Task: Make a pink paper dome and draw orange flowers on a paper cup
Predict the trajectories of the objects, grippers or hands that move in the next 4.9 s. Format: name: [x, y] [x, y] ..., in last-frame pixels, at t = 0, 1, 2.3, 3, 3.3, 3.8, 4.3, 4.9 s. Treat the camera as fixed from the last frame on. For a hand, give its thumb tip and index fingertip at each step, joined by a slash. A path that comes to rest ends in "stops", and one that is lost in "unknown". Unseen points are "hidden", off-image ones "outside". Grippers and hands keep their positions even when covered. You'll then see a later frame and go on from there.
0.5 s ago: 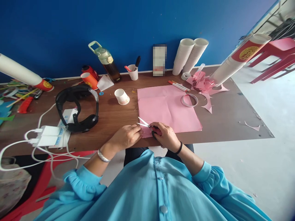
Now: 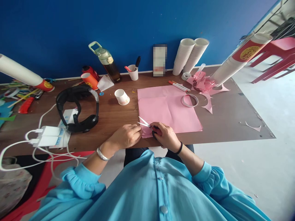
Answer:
black-handled scissors: [150, 126] [149, 122] [152, 123] [155, 119] [152, 125] [164, 139] [163, 152] [168, 152]
left hand: [141, 134]/[141, 134] [141, 125]/[142, 125] [145, 120]/[145, 126] [150, 124]/[146, 128] [143, 126]/[141, 126] [152, 125]/[149, 129] [158, 126]/[155, 125] [167, 134]/[166, 135]
right hand: [156, 132]/[150, 127] [154, 128]/[149, 122] [155, 129]/[151, 122] [157, 126]/[154, 119] [158, 128]/[152, 123] [161, 146]/[160, 139] [165, 157]/[158, 153] [171, 155]/[161, 152]

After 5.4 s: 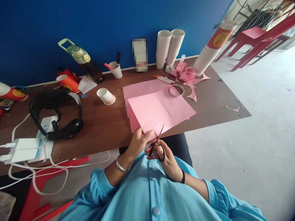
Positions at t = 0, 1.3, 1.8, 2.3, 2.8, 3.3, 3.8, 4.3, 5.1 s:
black-handled scissors: [157, 143] [158, 143] [160, 145] [167, 147] [165, 148] [165, 148] [165, 147] stops
left hand: [155, 130]/[153, 136] [155, 130]/[153, 136] [158, 126]/[155, 133] [164, 126]/[165, 122] [163, 127]/[163, 125] [163, 128]/[163, 130] [163, 129]/[162, 134] stops
right hand: [158, 146]/[152, 144] [159, 144]/[152, 144] [160, 147]/[153, 144] [165, 148]/[161, 146] [164, 152]/[159, 146] [165, 150]/[158, 146] [166, 149]/[158, 147] stops

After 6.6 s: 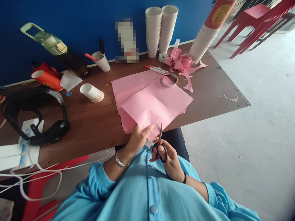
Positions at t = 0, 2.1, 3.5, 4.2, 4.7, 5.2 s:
black-handled scissors: [160, 142] [156, 143] [154, 141] [152, 137] [149, 133] [147, 131]
pink paper sheet: [157, 105] [157, 107] [155, 107] [151, 105] stops
left hand: [154, 124]/[149, 130] [148, 123]/[146, 123] [140, 123]/[142, 115] [138, 121]/[140, 119] stops
right hand: [159, 145]/[153, 143] [156, 147]/[149, 146] [153, 144]/[149, 147] [151, 141]/[147, 144] [147, 136]/[149, 142] [145, 133]/[145, 138]

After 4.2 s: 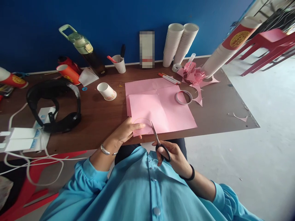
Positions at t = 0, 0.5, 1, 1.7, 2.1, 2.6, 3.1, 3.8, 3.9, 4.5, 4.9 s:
black-handled scissors: [159, 143] [156, 138] [155, 136] [155, 134] [156, 134] [156, 134] [161, 134] [153, 127] [153, 127] [157, 126] [157, 126]
left hand: [148, 125]/[149, 123] [147, 125]/[148, 123] [146, 125]/[148, 121] [144, 124]/[147, 123] [144, 124]/[146, 124] [144, 124]/[145, 123] [145, 120]/[143, 126] [144, 120]/[145, 123] stops
right hand: [158, 147]/[152, 148] [155, 141]/[155, 147] [154, 138]/[152, 143] [153, 136]/[150, 140] [155, 136]/[150, 139] [155, 136]/[151, 139] [157, 137]/[157, 144] [151, 129]/[158, 136] [151, 129]/[158, 136] [156, 129]/[163, 137] [157, 128]/[164, 137]

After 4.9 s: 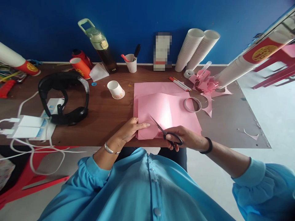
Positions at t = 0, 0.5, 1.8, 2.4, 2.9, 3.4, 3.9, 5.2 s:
black-handled scissors: [165, 133] [164, 132] [165, 132] [166, 132] [166, 130] [166, 129] [165, 128] [163, 125]
left hand: [153, 125]/[152, 126] [152, 125]/[152, 125] [152, 124]/[152, 125] [151, 124]/[150, 126] [152, 123]/[151, 124] [151, 122]/[149, 125] [150, 121]/[148, 125] [146, 117]/[145, 120]
right hand: [165, 136]/[169, 145] [165, 135]/[170, 145] [166, 135]/[171, 144] [167, 134]/[173, 143] [166, 134]/[173, 142] [166, 133]/[174, 140] [165, 132]/[171, 139] [163, 130]/[161, 133]

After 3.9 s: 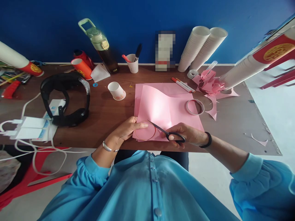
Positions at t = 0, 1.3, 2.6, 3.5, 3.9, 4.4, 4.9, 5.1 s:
black-handled scissors: [166, 133] [164, 129] [163, 123] [160, 121] [161, 121] [160, 121] stops
left hand: [150, 125]/[149, 129] [146, 121]/[146, 123] [147, 120]/[145, 123] [143, 120]/[141, 123] [143, 121]/[140, 124] [143, 123]/[143, 123] stops
right hand: [167, 137]/[173, 144] [164, 134]/[162, 137] [165, 127]/[160, 130] [162, 127]/[157, 128] [163, 128]/[159, 127] [164, 130]/[157, 128] [163, 127]/[157, 127] [160, 128]/[155, 127]

